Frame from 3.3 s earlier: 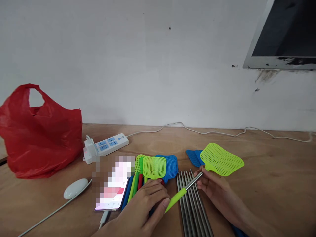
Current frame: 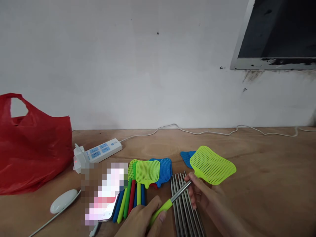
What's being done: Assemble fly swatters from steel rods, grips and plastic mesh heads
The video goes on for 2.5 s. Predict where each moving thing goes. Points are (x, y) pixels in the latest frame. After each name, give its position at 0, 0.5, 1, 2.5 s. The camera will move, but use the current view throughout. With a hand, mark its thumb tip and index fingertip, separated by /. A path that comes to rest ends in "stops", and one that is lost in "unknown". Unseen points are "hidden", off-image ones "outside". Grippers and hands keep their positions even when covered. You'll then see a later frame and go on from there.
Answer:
lime green mesh swatter head: (212, 165) (211, 166) (209, 153) (169, 172)
lime green grip: (158, 214) (163, 220) (148, 201) (140, 209)
steel rod: (181, 191) (183, 195) (187, 198) (200, 202)
right hand: (190, 174)/(186, 183) (189, 179)/(184, 192) (196, 166)/(193, 179) (191, 188)/(197, 206)

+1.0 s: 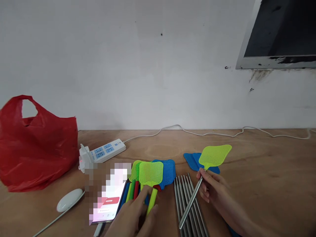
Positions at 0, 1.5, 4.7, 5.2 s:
lime green mesh swatter head: (215, 156) (172, 174) (163, 194) (161, 196)
lime green grip: (151, 203) (145, 209) stops
steel rod: (191, 201) (205, 207) hidden hidden
left hand: (156, 206)/(155, 195) (145, 183)/(149, 166) (154, 189)/(154, 188) (155, 187)/(153, 181)
right hand: (200, 169)/(198, 182) (195, 192)/(202, 210) unknown

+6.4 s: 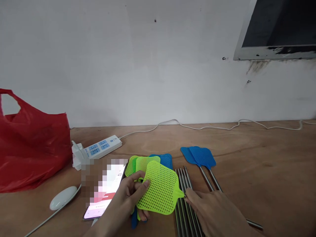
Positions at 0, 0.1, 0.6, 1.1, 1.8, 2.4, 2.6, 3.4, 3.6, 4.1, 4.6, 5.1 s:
lime green mesh swatter head: (159, 188) (159, 187) (159, 184) (161, 199) (150, 165) (154, 167) stops
steel rod: (222, 211) (223, 210) (202, 189) (209, 212) (214, 208) (218, 207) (213, 208) (175, 185) (174, 184) (172, 186) (172, 187) (175, 205)
left hand: (151, 180)/(151, 176) (152, 180)/(150, 176) (148, 173)/(151, 170) (154, 182)/(154, 170) (143, 168)/(146, 163) (144, 177)/(147, 175) (148, 182)/(152, 173) (159, 202)/(157, 206) (152, 193)/(154, 201) (150, 194)/(151, 204) (152, 195)/(151, 200) (163, 214)/(156, 224)
right hand: (192, 198)/(188, 206) (194, 196)/(187, 201) (193, 176)/(199, 198) (190, 191)/(178, 194) (191, 169)/(189, 180) (197, 163)/(201, 184) (202, 158)/(206, 181) (190, 173)/(188, 174) (186, 176)/(188, 179) (192, 175)/(205, 195) (190, 180)/(202, 200) (188, 194)/(200, 216)

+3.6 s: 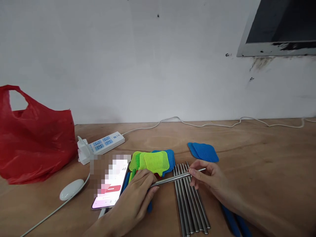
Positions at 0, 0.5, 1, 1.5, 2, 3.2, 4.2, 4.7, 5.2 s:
steel rod: (177, 177) (176, 179) (176, 180) (179, 197) (181, 190) (180, 189) (212, 190) (215, 205) (215, 207)
left hand: (156, 185)/(158, 193) (154, 187)/(155, 196) (156, 187)/(155, 192) (167, 204)/(160, 214) (153, 211)/(149, 216) (162, 205)/(159, 210) (164, 199)/(160, 212) (161, 195)/(164, 201) (161, 196)/(165, 201)
right hand: (188, 170)/(190, 173) (195, 169)/(206, 188) (193, 174)/(203, 192) (190, 186)/(202, 207) (206, 176)/(215, 191) (196, 172)/(205, 191) (201, 157)/(200, 158) (204, 164)/(209, 170) (209, 168)/(210, 170)

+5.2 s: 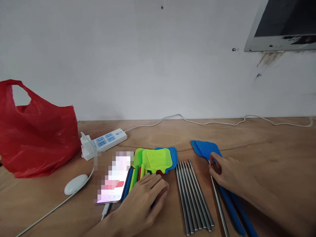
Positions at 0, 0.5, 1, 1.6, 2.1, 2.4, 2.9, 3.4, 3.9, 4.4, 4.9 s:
steel rod: (219, 205) (216, 201) (203, 187) stops
blue mesh swatter head on steel rod: (208, 150) (208, 150) (208, 150) (208, 150) (190, 141) (203, 142) (219, 145) (224, 148) (229, 158) (229, 149) (228, 148)
blue grip: (244, 217) (244, 217) (244, 217) (244, 217) (230, 210) (222, 211) (177, 200) (171, 203) (168, 203) (167, 198) (166, 195)
left hand: (165, 193)/(168, 198) (165, 195)/(167, 202) (166, 194)/(168, 200) (165, 194)/(166, 201) (165, 195)/(167, 201) (164, 194)/(166, 201) (170, 198)/(171, 204) (171, 207)/(168, 213) (170, 205)/(166, 214) (168, 199)/(163, 215) (168, 194)/(164, 208)
right hand: (212, 167)/(213, 168) (211, 182)/(217, 188) (195, 171)/(201, 178) (212, 169)/(211, 170) (203, 165)/(206, 162) (205, 158)/(203, 162) (208, 161)/(201, 160) (206, 169)/(203, 168) (205, 171)/(199, 174) (208, 161)/(208, 162) (210, 157)/(211, 159)

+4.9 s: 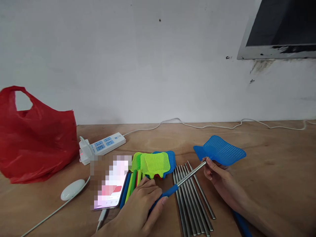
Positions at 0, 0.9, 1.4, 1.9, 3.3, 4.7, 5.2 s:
blue mesh swatter head on steel rod: (223, 151) (220, 154) (221, 163) (221, 159) (226, 158) (224, 163) (235, 147)
blue grip: (163, 198) (160, 203) (163, 205) (164, 201) (174, 205) (172, 202) (167, 208)
left hand: (165, 198)/(161, 212) (163, 202)/(159, 215) (164, 205)/(161, 215) (166, 202)/(162, 213) (177, 200)/(169, 223) (177, 199)/(166, 218) (174, 201)/(171, 223)
right hand: (206, 160)/(208, 162) (206, 162)/(202, 165) (203, 171)/(200, 179) (199, 176)/(191, 174) (197, 177)/(192, 183) (195, 174)/(189, 186) (215, 155)/(213, 171)

